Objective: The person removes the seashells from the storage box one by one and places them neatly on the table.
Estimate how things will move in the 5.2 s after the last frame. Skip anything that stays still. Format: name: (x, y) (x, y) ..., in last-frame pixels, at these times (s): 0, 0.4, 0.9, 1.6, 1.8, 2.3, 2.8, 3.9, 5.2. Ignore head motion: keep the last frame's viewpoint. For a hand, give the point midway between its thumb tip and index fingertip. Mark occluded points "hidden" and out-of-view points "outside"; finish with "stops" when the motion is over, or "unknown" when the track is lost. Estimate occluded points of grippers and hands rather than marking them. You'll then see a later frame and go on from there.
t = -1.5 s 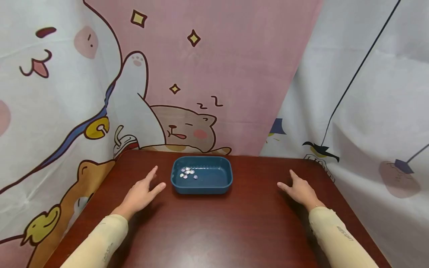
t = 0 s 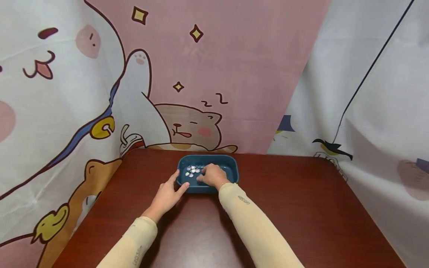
right hand: (204, 176) (204, 177) (207, 176) (253, 178) (251, 182) (250, 181) (250, 181) (231, 153) (197, 181)

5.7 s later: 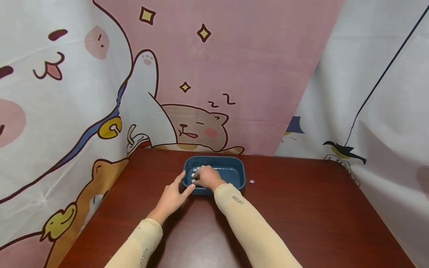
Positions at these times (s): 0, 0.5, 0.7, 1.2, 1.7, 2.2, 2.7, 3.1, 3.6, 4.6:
small white seashell: (193, 181) (194, 182) (196, 182) (256, 171) (259, 181) stops
right hand: (197, 182) (197, 183) (200, 183) (259, 174) (264, 184) (262, 184) (262, 184) (262, 184) (262, 184) (261, 173)

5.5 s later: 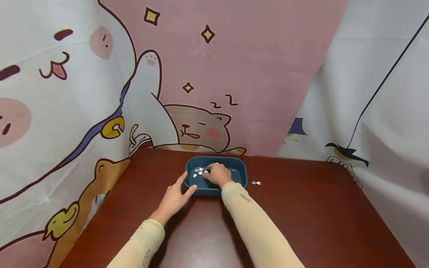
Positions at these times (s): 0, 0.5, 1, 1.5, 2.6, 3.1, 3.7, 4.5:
pinkish white seashell: (206, 172) (205, 171) (237, 161) (268, 184) (263, 184) stops
right hand: (210, 172) (210, 173) (242, 166) (274, 186) (271, 183) (230, 158) (197, 177) (227, 179)

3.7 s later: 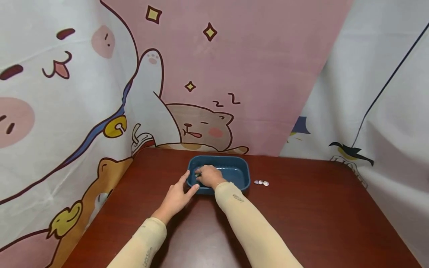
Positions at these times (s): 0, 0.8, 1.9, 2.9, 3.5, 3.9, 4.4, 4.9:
white oval seashell: (197, 176) hidden (221, 175) hidden (270, 177) (272, 185) stops
right hand: (199, 176) (230, 178) (224, 174) (226, 181) (275, 177) (277, 187) (277, 187) (268, 159)

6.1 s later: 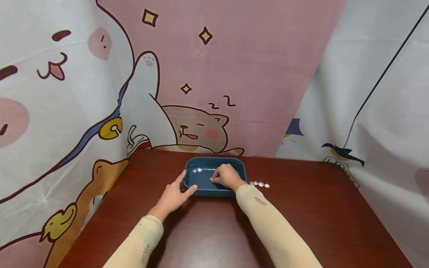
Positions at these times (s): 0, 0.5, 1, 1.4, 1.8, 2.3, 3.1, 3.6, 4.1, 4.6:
tiny white seashell: (212, 179) (218, 172) (265, 175) (276, 186) (272, 186) stops
small white seashell: hidden (214, 179) (214, 179) (214, 179) (214, 179) (214, 179) (214, 178) (213, 179) (243, 164) (278, 184)
right hand: (216, 181) (223, 174) (272, 179) (282, 188) (280, 188) (281, 187) (217, 178) (217, 179) (246, 167) (283, 186)

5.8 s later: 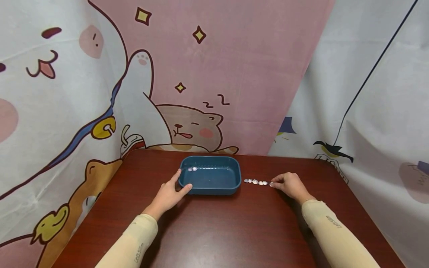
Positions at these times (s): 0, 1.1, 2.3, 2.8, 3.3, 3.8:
right hand: (277, 185) (282, 181) (197, 173) (208, 179) stops

